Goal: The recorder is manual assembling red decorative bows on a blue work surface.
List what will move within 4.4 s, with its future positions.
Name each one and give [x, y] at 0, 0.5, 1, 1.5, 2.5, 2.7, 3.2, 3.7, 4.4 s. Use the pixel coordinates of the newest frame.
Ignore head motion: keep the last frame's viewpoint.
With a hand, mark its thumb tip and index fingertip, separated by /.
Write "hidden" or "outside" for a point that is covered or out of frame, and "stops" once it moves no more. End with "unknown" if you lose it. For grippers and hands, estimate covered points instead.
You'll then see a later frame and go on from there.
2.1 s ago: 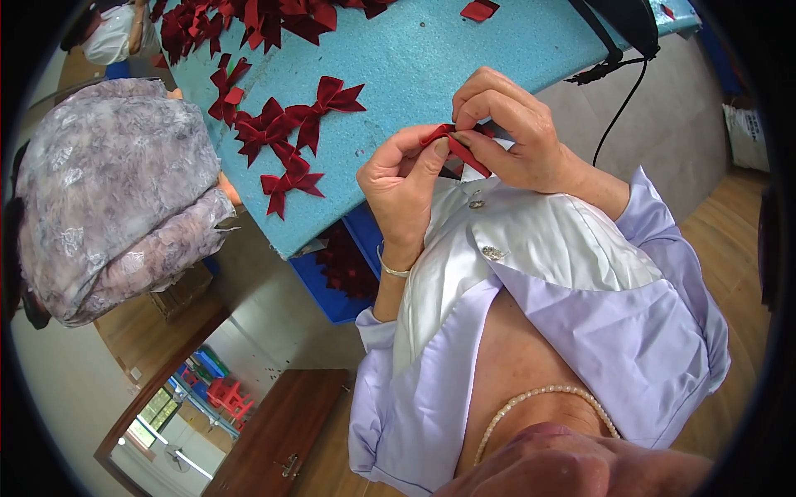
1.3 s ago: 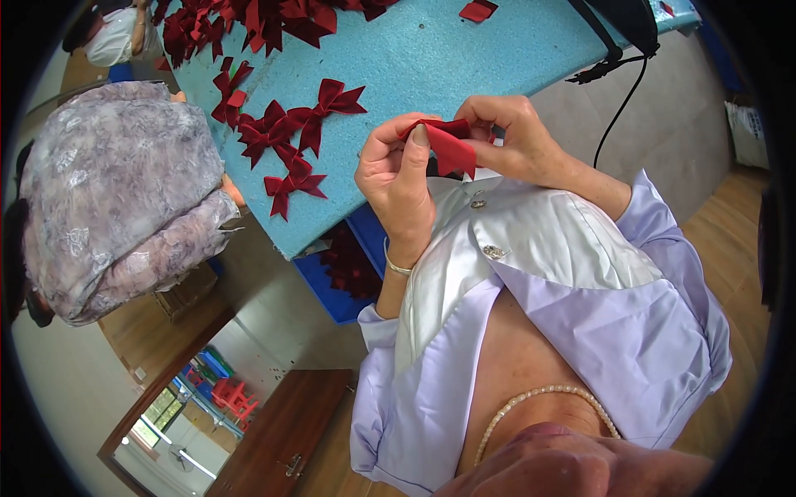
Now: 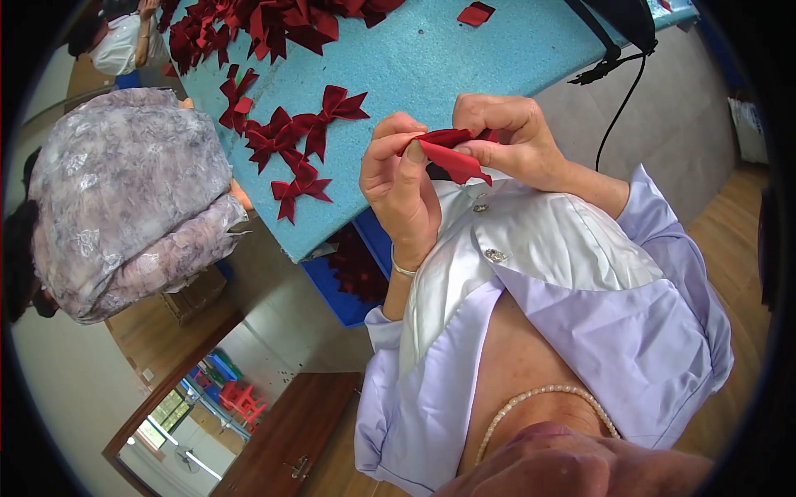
red velvet ribbon bow: [448, 149] [452, 146] [452, 147] [457, 150] [448, 139] [444, 152] [451, 149] [421, 123] [419, 114]
left hand: [422, 147]/[417, 141] [431, 149]/[426, 149] [429, 145]/[426, 140] [440, 149]/[435, 136] [415, 138]/[409, 129] [417, 148]/[406, 139] [440, 159]/[427, 156] [418, 135]/[405, 129] [406, 128]/[400, 121]
right hand: [460, 159]/[463, 148] [455, 151]/[473, 153] [463, 145]/[460, 118] [465, 143]/[459, 137] [459, 142]/[467, 133] [456, 159]/[457, 153] [457, 130]/[433, 126] [489, 143]/[409, 106] [443, 159]/[412, 76]

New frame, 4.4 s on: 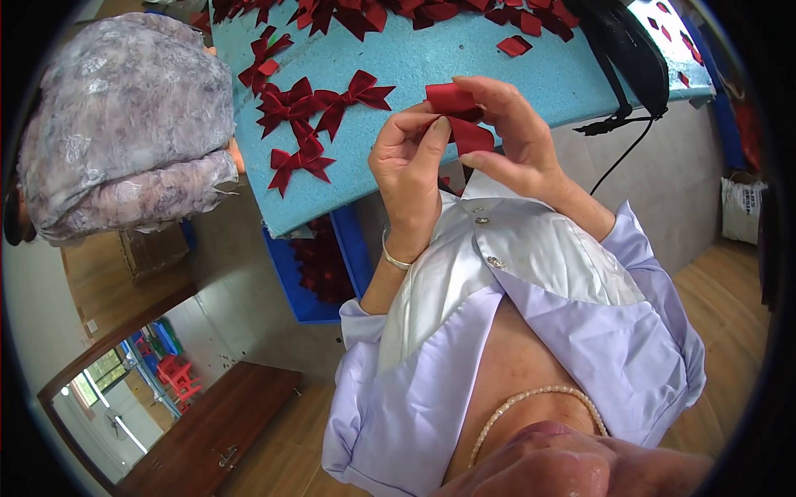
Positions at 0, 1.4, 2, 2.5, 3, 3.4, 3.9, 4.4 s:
red velvet ribbon bow: [458, 116] [455, 123] [464, 130] [464, 133] [469, 135] [470, 138] [470, 137] [470, 131]
left hand: [442, 125]/[438, 116] [433, 137]/[426, 125] [438, 136]/[429, 125] [446, 141]/[436, 130] [458, 143]/[450, 128] [453, 140]/[447, 133] [454, 138]/[450, 131] [447, 139]/[440, 129]
right hand: [466, 163]/[462, 80] [490, 133]/[496, 121] [495, 144]/[495, 133] [482, 142]/[472, 135] [477, 142]/[477, 141] [480, 149]/[480, 147] [483, 153]/[479, 147] [485, 150]/[487, 130]

